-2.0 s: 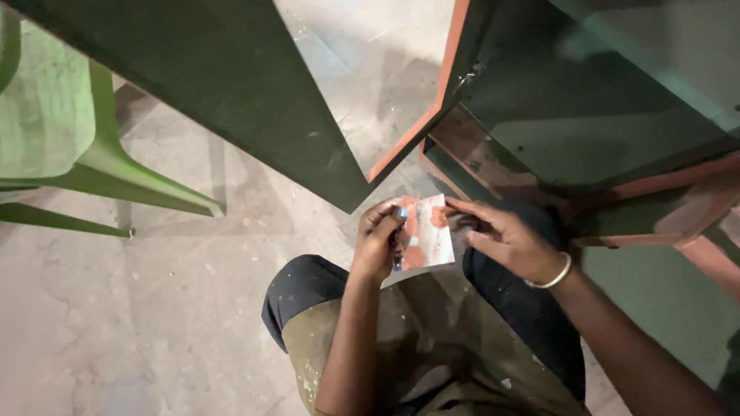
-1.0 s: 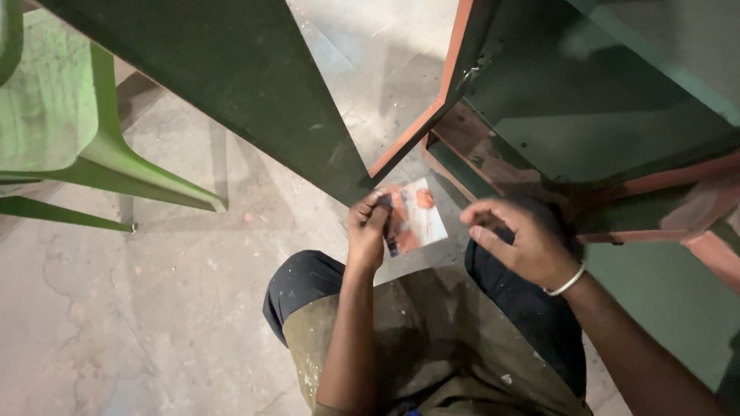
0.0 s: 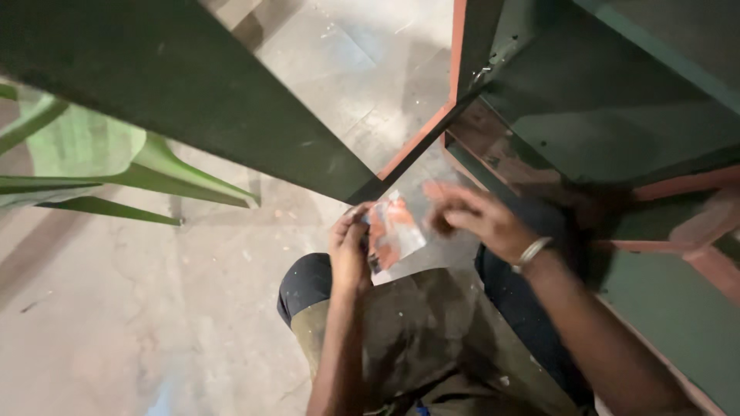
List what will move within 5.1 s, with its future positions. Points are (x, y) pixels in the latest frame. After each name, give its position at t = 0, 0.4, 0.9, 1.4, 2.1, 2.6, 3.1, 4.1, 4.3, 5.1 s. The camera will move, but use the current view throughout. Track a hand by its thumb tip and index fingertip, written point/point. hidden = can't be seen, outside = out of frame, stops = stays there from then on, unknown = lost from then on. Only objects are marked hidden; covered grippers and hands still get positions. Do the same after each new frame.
putty-smeared flat metal scraper: (392, 237) (372, 256) (369, 261) (352, 278) (321, 303) (376, 263) (385, 258) (352, 391) outside hidden
left hand: (364, 222)/(371, 208) (347, 250)/(359, 227) (347, 245)/(357, 224) (334, 256)/(343, 241) (300, 287)/(308, 268) (349, 250)/(360, 229) (343, 232)/(366, 217) (275, 363)/(307, 323) outside unknown
right hand: (446, 221)/(424, 194) (368, 207)/(381, 163) (365, 206)/(367, 168) (357, 206)/(359, 158) (342, 211)/(354, 159) (416, 237)/(378, 207) (454, 290)/(399, 245) (326, 197)/(354, 152) (238, 186)/(296, 111) (223, 181)/(304, 83)

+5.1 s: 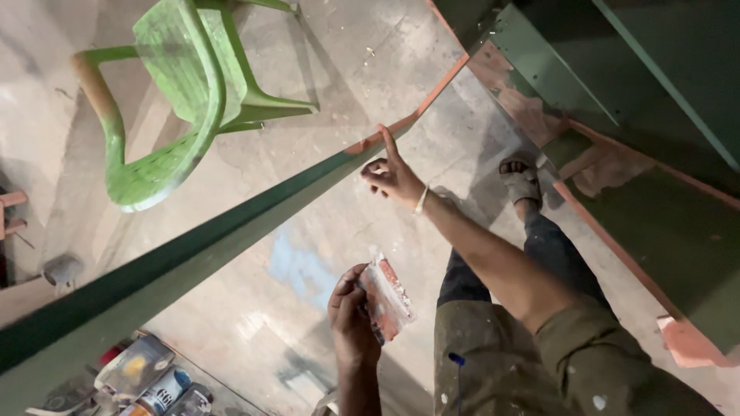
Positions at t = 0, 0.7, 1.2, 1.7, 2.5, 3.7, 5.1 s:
putty-smeared flat metal scraper: (385, 297) (385, 356) (374, 350) (349, 362) (359, 386) outside (687, 331)
left hand: (358, 295)/(365, 271) (345, 354)/(353, 317) (337, 355)/(344, 323) (316, 385)/(316, 340) (328, 402)/(324, 361) outside (673, 355)/(669, 355)
right hand: (362, 179)/(381, 123) (452, 356)/(374, 360) (450, 387)/(401, 375) (337, 216)/(335, 149) (345, 373)/(239, 386) outside (669, 341)/(677, 337)

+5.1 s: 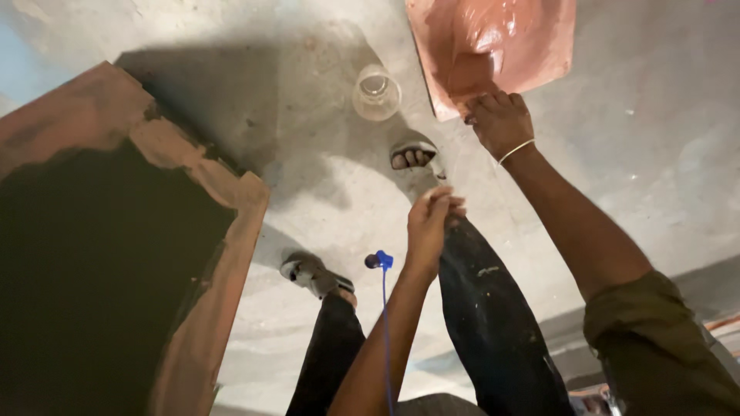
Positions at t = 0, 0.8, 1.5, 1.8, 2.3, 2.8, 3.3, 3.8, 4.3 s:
putty-smeared flat metal scraper: (471, 79) (472, 77) (635, 323) hidden hidden hidden outside outside outside
left hand: (446, 201)/(455, 194) (422, 213)/(431, 206) (486, 384)/(479, 346) unknown
right hand: (479, 118)/(476, 102) (484, 112)/(481, 106) (675, 362)/(617, 314) unknown

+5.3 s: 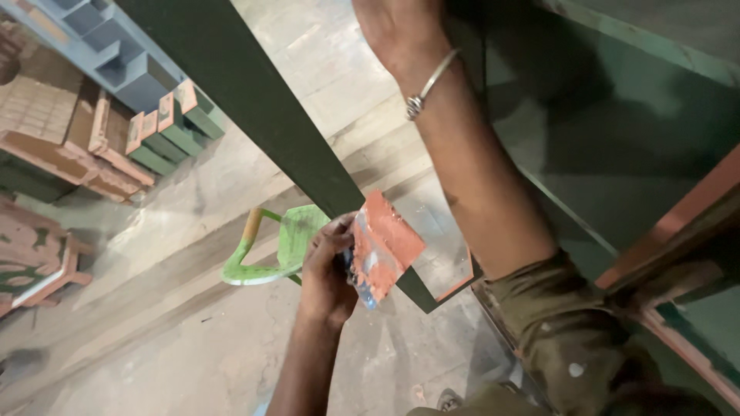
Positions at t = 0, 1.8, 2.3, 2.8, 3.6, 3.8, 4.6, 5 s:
putty-smeared flat metal scraper: (383, 248) (374, 315) (380, 322) (372, 326) (362, 337) (359, 335) (361, 350) (365, 342)
left hand: (347, 241)/(369, 217) (344, 313)/(357, 289) (350, 322)/(364, 297) (346, 326)/(358, 304) (334, 339)/(344, 314) (332, 339)/(340, 315) (336, 351)/(345, 325) (339, 342)/(351, 317)

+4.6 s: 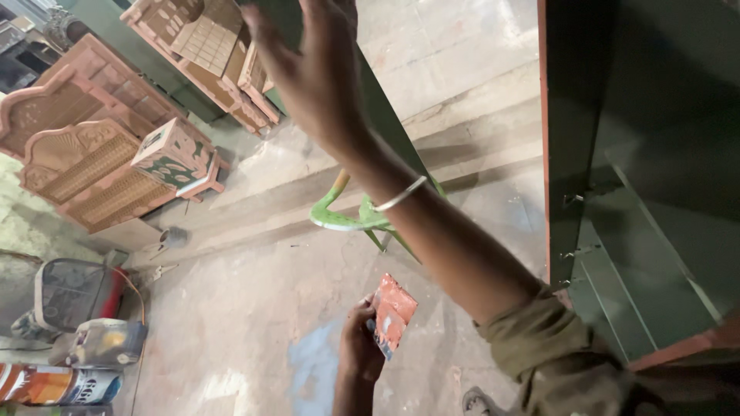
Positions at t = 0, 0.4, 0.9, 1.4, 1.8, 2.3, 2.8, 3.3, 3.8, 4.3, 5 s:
putty-smeared flat metal scraper: (392, 314) (397, 309) (431, 317) (468, 324) (476, 327) (456, 299) (450, 303) (407, 325) (432, 315) (436, 317) (387, 310)
left hand: (370, 307)/(385, 289) (374, 301)/(391, 284) (397, 296)/(413, 277) (437, 304)/(455, 292) (448, 304)/(461, 301) (431, 294)/(444, 280) (427, 292)/(444, 280) (389, 307)/(406, 297) (412, 300)/(430, 288) (411, 305)/(430, 292) (371, 297)/(383, 278)
right hand: (254, 16)/outside outside (434, 287)/(393, 264) (487, 342)/(458, 276) (513, 338)/(475, 305) (475, 275)/(482, 245) (459, 272)/(474, 249) (433, 235)/(454, 204) (450, 246)/(473, 210) (447, 245)/(463, 220) (400, 223)/(437, 171)

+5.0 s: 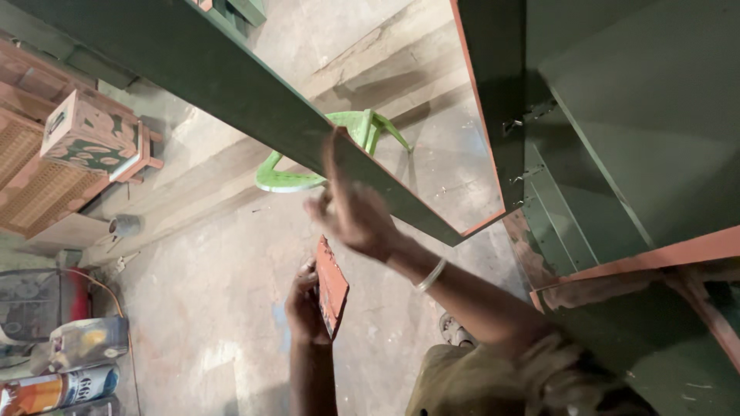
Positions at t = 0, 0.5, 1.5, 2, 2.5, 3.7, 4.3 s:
putty-smeared flat metal scraper: (331, 287) (302, 309) (283, 297) (311, 284) (308, 290) (327, 277) (330, 276)
left hand: (311, 277)/(322, 252) (292, 299)/(301, 276) (273, 288)/(282, 265) (294, 279)/(305, 251) (289, 283)/(300, 259) (306, 273)/(317, 252) (307, 272)/(320, 249)
right hand: (321, 196)/(349, 129) (271, 158)/(301, 87) (142, 80)/outside (230, 131)/(267, 37) outside outside outside

